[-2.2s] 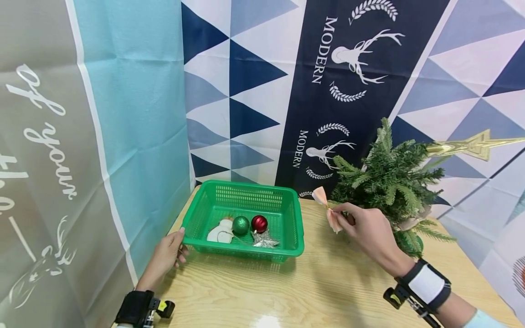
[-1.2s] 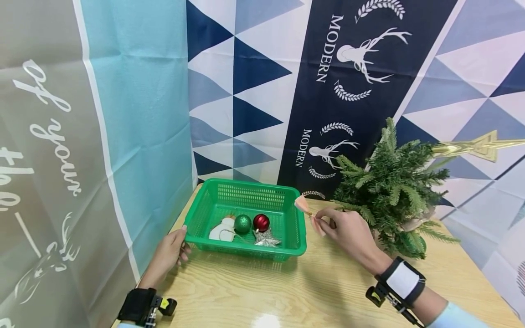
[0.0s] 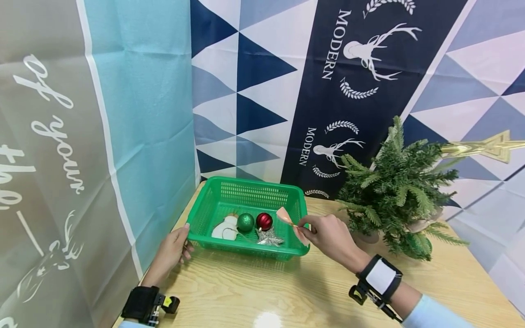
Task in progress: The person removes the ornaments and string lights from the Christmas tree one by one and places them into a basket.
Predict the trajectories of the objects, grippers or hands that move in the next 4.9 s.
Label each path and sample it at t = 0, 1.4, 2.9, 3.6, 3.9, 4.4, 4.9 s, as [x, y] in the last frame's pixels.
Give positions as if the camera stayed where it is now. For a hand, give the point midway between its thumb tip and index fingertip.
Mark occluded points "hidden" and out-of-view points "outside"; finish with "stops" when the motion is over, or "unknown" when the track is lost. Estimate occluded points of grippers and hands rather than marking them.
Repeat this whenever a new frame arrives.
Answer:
peach ribbon bow: [294, 226] [273, 234] [292, 242] stops
sheer beige ribbon bow: [425, 221] [425, 221] [425, 221] [429, 220] [432, 220] [448, 225] [443, 228]
right hand: [307, 230] [292, 238] [467, 214] [449, 210] [453, 216] [475, 221] [474, 228]

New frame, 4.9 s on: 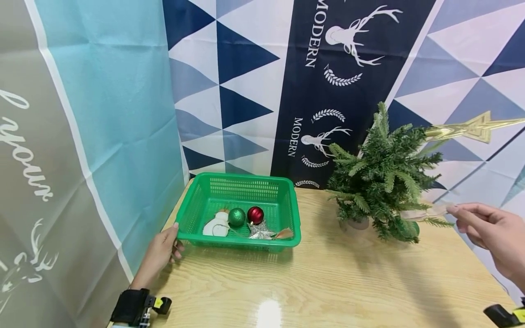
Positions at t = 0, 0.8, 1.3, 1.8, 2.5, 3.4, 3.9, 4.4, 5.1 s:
sheer beige ribbon bow: [426, 213] [399, 215] [394, 220] [391, 219] [374, 224] [350, 230] [339, 230] [321, 231] [304, 229]
right hand: [457, 211] [433, 210] [425, 209] [418, 211] [400, 219] [374, 220] [361, 222] [343, 223] [327, 220]

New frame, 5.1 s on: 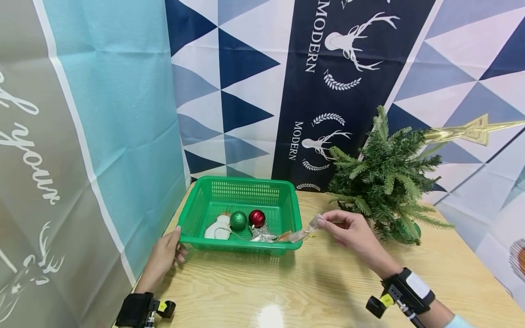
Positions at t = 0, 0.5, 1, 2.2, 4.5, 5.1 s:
sheer beige ribbon bow: [305, 231] [297, 232] [291, 232] [273, 237] [268, 237] [268, 237]
gold star tree topper: [474, 131] [474, 131] [474, 131] [474, 131] hidden [415, 161]
right hand: [328, 222] [321, 223] [311, 225] [290, 237] unknown

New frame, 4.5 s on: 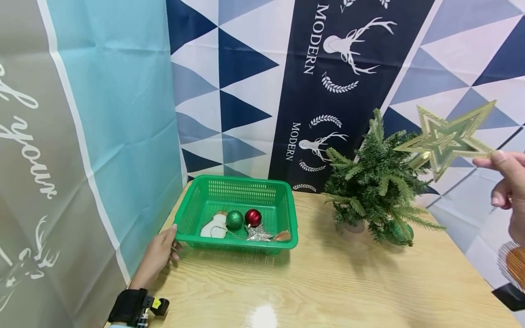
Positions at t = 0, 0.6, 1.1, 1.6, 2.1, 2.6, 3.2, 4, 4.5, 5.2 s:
gold star tree topper: hidden [408, 163] [392, 171] [378, 180] [364, 187] [358, 190] [348, 195] [332, 201] [325, 205] [315, 207]

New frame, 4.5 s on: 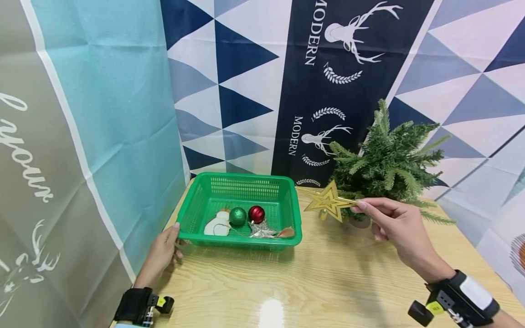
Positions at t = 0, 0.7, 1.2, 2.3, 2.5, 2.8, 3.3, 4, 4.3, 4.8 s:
gold star tree topper: [329, 201] [318, 204] [310, 205] [294, 205] [292, 207] [287, 210] [279, 213] [270, 219] [266, 222] [260, 229]
right hand: [368, 205] [357, 208] [350, 208] [330, 208] [327, 210] [321, 211] [313, 213] [301, 218] [297, 221] [288, 228]

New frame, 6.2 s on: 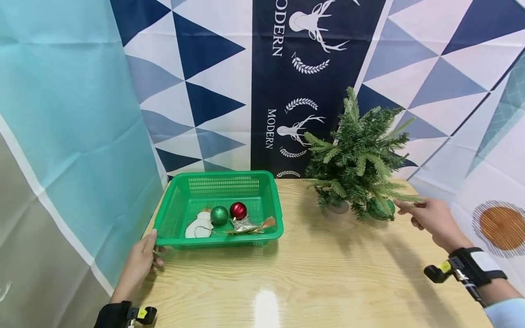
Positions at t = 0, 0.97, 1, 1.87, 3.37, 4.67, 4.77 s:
large green glitter ball: [381, 209] [379, 207] [380, 207] [413, 208] [386, 228] [357, 233] [355, 232]
right hand: [404, 206] [406, 196] [407, 194] [444, 187] [419, 200] [386, 204] [385, 204]

